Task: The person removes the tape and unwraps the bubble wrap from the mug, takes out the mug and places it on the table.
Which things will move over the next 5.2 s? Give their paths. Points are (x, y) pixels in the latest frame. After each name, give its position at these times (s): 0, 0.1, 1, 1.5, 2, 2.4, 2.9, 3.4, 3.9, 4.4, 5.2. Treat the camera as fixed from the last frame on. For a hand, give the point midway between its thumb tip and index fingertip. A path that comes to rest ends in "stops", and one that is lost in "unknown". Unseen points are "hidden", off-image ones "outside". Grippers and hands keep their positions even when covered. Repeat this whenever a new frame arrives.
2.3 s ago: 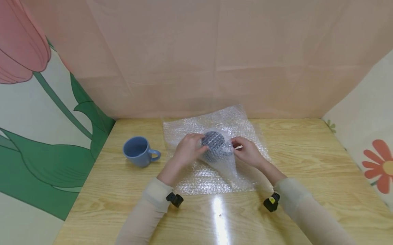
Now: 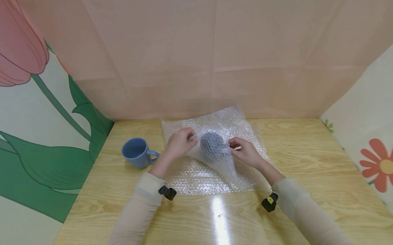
clear bubble wrap sheet: (214, 150) (214, 150) (213, 151) (212, 151) (212, 152) (212, 153) (212, 155) stops
left hand: (203, 139) (202, 140) (196, 143) (194, 145) (189, 150) (187, 154) (185, 161) (183, 166) (181, 174) (180, 175) (180, 179)

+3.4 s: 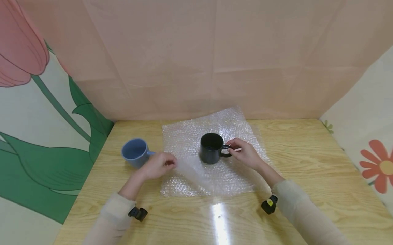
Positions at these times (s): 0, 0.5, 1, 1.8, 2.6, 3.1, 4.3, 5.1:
left hand: (183, 167) (181, 174) (180, 176) (180, 180) (182, 178) (182, 177) (196, 162) (204, 144)

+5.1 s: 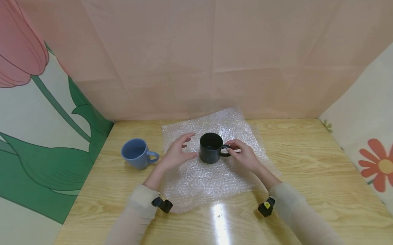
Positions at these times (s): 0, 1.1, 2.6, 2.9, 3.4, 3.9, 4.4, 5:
black mug: (211, 148) (211, 148) (211, 148) (211, 148) (214, 147) (224, 147) (234, 146) (243, 148)
left hand: (204, 144) (210, 145) (214, 146) (215, 145) (218, 145) (228, 144) (239, 144) (248, 146)
right hand: (234, 147) (234, 148) (233, 148) (233, 147) (237, 147) (248, 147) (258, 147) (268, 149)

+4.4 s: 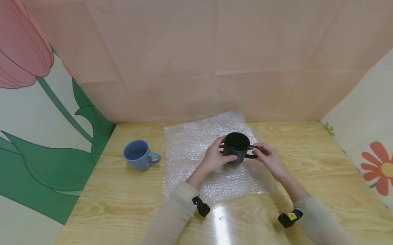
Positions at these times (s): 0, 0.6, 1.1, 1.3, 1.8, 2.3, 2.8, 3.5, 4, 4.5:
black mug: (235, 148) (245, 150) (252, 150) (256, 151) (265, 153) (271, 155) (280, 155) (295, 159) (302, 164) hidden
left hand: (241, 146) (250, 148) (258, 149) (262, 150) (269, 151) (274, 153) (283, 153) (298, 156) (305, 162) unknown
right hand: (260, 149) (270, 151) (278, 153) (282, 154) (291, 156) (298, 157) (309, 158) (324, 163) (332, 170) unknown

